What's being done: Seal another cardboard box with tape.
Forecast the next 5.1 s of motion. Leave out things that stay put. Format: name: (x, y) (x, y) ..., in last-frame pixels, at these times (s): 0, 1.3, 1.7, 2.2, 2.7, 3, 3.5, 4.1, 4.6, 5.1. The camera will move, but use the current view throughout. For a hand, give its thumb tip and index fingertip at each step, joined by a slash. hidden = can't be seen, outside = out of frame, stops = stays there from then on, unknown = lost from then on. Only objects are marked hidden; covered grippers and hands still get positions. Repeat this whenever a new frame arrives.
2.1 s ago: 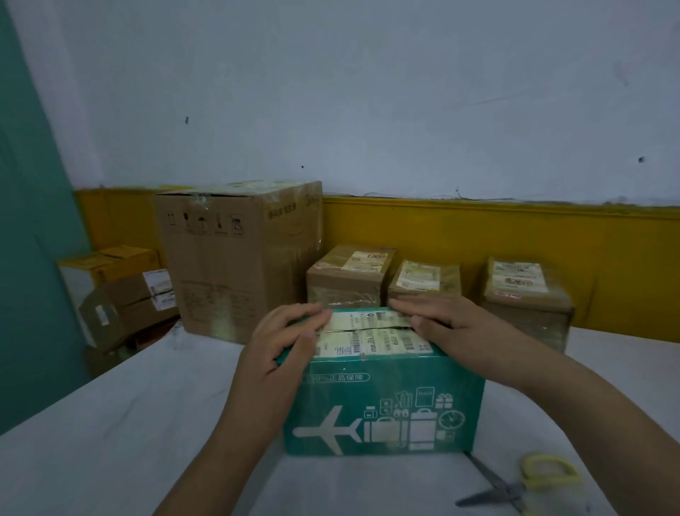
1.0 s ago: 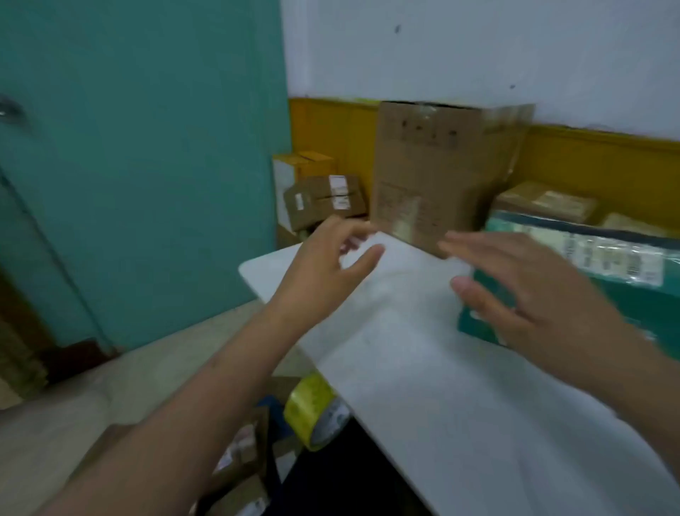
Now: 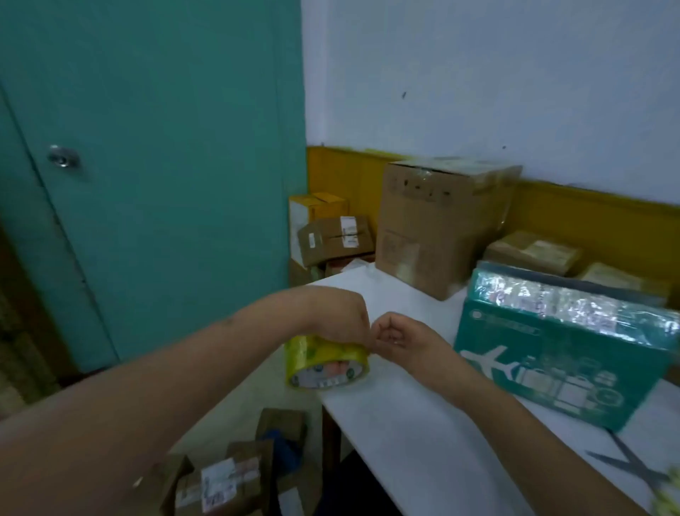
teal cardboard box with airplane print: (563, 343) (563, 343) (563, 343) (563, 343) (563, 343) (563, 343) (537, 345) (532, 349) (533, 339) (530, 331)
yellow roll of packing tape: (326, 360) (608, 251) (602, 259) (625, 271) (631, 270) (635, 268) (439, 265) (439, 294) (433, 301) (450, 311)
left hand: (387, 341)/(360, 345) (561, 247)/(547, 257) (545, 253)/(553, 249) (564, 276)/(577, 270) (564, 278)/(587, 264) (577, 270)/(618, 241) (457, 252)/(514, 254) (441, 287)/(494, 263) (463, 294)/(469, 259) (479, 296)/(488, 306)
right hand: (370, 347)/(369, 343) outside outside (673, 363)/(673, 371) outside (628, 310)/(624, 319) (623, 312)/(622, 318) (551, 287)/(554, 287) (453, 277)/(473, 265) (492, 274)/(496, 248)

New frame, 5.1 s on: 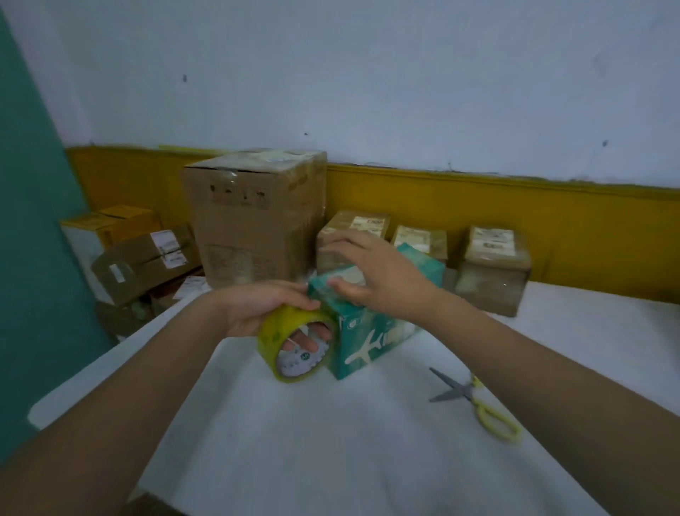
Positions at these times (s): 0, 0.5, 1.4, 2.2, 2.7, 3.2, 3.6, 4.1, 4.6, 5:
teal cardboard box with airplane print: (372, 319) (406, 300) (390, 301) (398, 294) (398, 294) (398, 294) (398, 294) (393, 285) (405, 294) (405, 294)
yellow roll of packing tape: (296, 343) (361, 349) (369, 359) (364, 368) (360, 370) (353, 362) (354, 365) (356, 365) (289, 424) outside
yellow-handled scissors: (469, 393) (483, 402) (363, 234) (383, 287) (399, 330) (432, 368) (432, 410) (433, 403) stops
left hand: (322, 302)/(333, 307) (376, 311)/(391, 327) (384, 317)/(384, 330) (376, 325)/(376, 330) (373, 331)/(377, 330) (363, 330)/(369, 328) (362, 331)/(368, 331) (363, 327)/(370, 329) (292, 383)/(311, 376) (201, 505)/(172, 448)
right hand: (327, 278)/(324, 249) (499, 411)/(487, 384) (353, 240)/(367, 253) unknown

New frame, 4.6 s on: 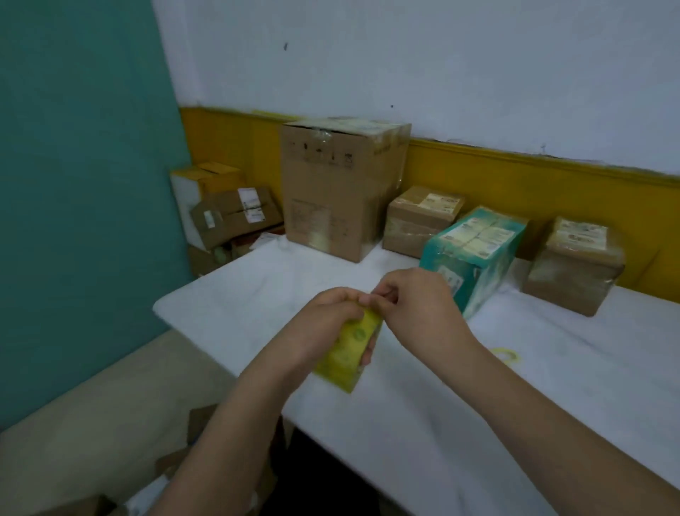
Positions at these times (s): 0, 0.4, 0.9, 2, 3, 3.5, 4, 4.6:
teal cardboard box with airplane print: (473, 259) (473, 259) (473, 259) (461, 263) (477, 252) (467, 250) (456, 248) (388, 293)
yellow roll of packing tape: (348, 349) (241, 454) (275, 452) stops
left hand: (356, 315)/(374, 312) (274, 392)/(251, 349) (287, 380)/(251, 335) (444, 246)/(447, 235) (474, 261)/(466, 235) (440, 235)/(435, 206) (461, 241)/(435, 190) (254, 334)/(236, 344)
right hand: (364, 289)/(369, 299) (274, 361)/(287, 376) (284, 370)/(307, 354) (443, 263)/(455, 240) (481, 246)/(512, 208) (503, 246)/(485, 251) (497, 228)/(500, 228) (409, 243)/(396, 234)

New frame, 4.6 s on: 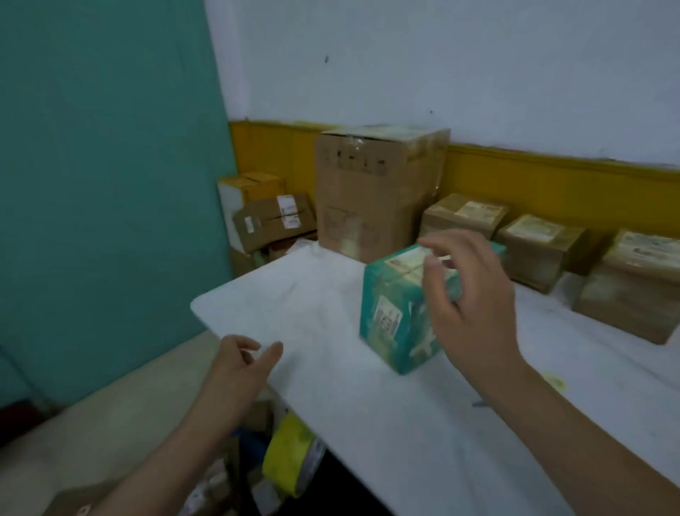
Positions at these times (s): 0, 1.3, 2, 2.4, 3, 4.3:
teal cardboard box with airplane print: (414, 303) (414, 303) (414, 303) (414, 303) (414, 303) (438, 315)
yellow roll of packing tape: (294, 454) (354, 221) (397, 200) (366, 205) (378, 193) (419, 258)
left hand: (278, 340)/(260, 348) (408, 205)/(386, 216) (382, 183)/(426, 151) (350, 187)/(383, 167) (364, 182)/(378, 159) (421, 249)/(427, 261)
right hand: (436, 253)/(423, 244) (405, 210)/(408, 225) (479, 208)/(485, 216) (490, 237)/(495, 245) (500, 239)/(497, 253) (514, 302)/(515, 311)

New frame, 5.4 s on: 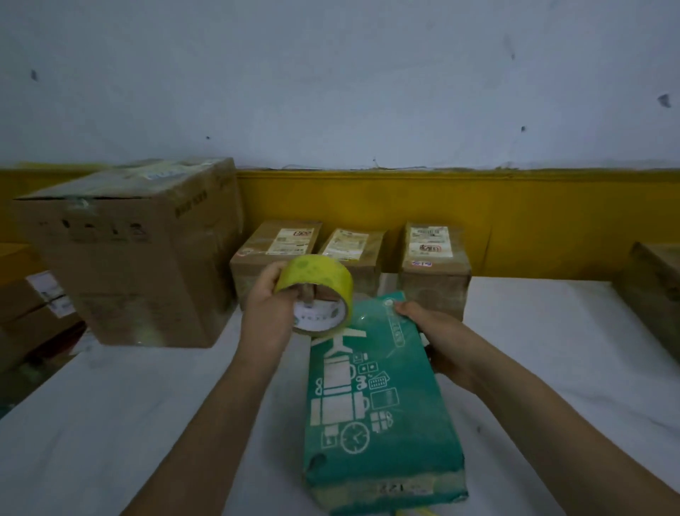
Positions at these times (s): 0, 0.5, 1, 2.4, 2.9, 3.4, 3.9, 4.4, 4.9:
teal cardboard box with airplane print: (380, 404) (417, 380) (390, 371) (510, 369) (489, 359) (467, 349) (506, 339) (514, 321) (514, 321)
yellow roll of packing tape: (313, 295) (305, 342) (343, 251) (396, 309) (384, 304) (372, 300) (400, 326) (421, 358) (432, 362)
yellow-handled scissors: (391, 470) (391, 470) (391, 470) (391, 470) (391, 470) (391, 470) (391, 470) (391, 470) (398, 486)
left hand: (303, 280)/(305, 265) (289, 326)/(308, 304) (344, 265)/(362, 269) (381, 303)/(397, 280) unknown
right hand: (391, 301)/(381, 324) (430, 300)/(405, 322) (429, 259)/(410, 262) (536, 306)/(523, 314) unknown

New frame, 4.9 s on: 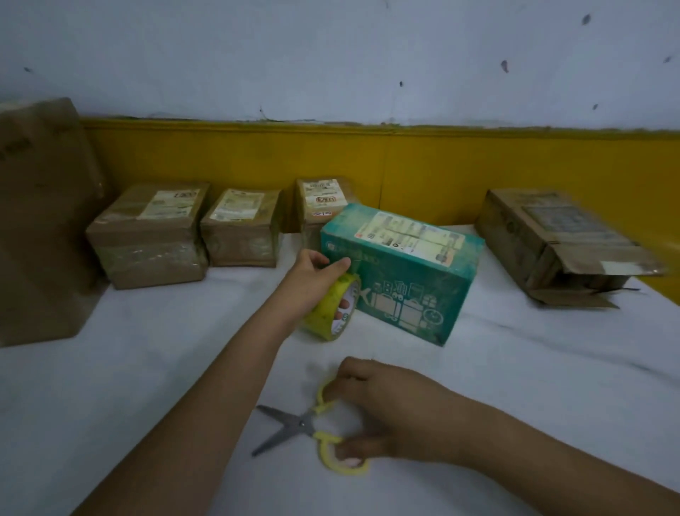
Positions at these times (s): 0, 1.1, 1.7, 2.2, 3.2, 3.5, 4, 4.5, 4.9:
yellow roll of packing tape: (331, 307) (333, 314) (326, 317) (327, 313) (333, 316) (330, 317) (327, 314) (327, 305) (248, 369)
yellow-handled scissors: (308, 425) (390, 207) (368, 281) (373, 289) (405, 345) stops
left hand: (353, 258)/(330, 264) (351, 270)/(357, 280) (343, 277)/(353, 289) (343, 274)/(355, 284) (354, 272)/(361, 288) (347, 275)/(356, 287) (345, 274)/(352, 281) (348, 281)/(361, 273) (278, 332)/(254, 264)
right hand: (337, 448)/(323, 392) (383, 196)/(388, 244) (359, 278)/(415, 298) (375, 286)/(398, 308) (405, 284)/(420, 297) (348, 223)/(348, 211) (341, 247)/(348, 201) (346, 251)/(347, 260) (276, 291)/(282, 301)

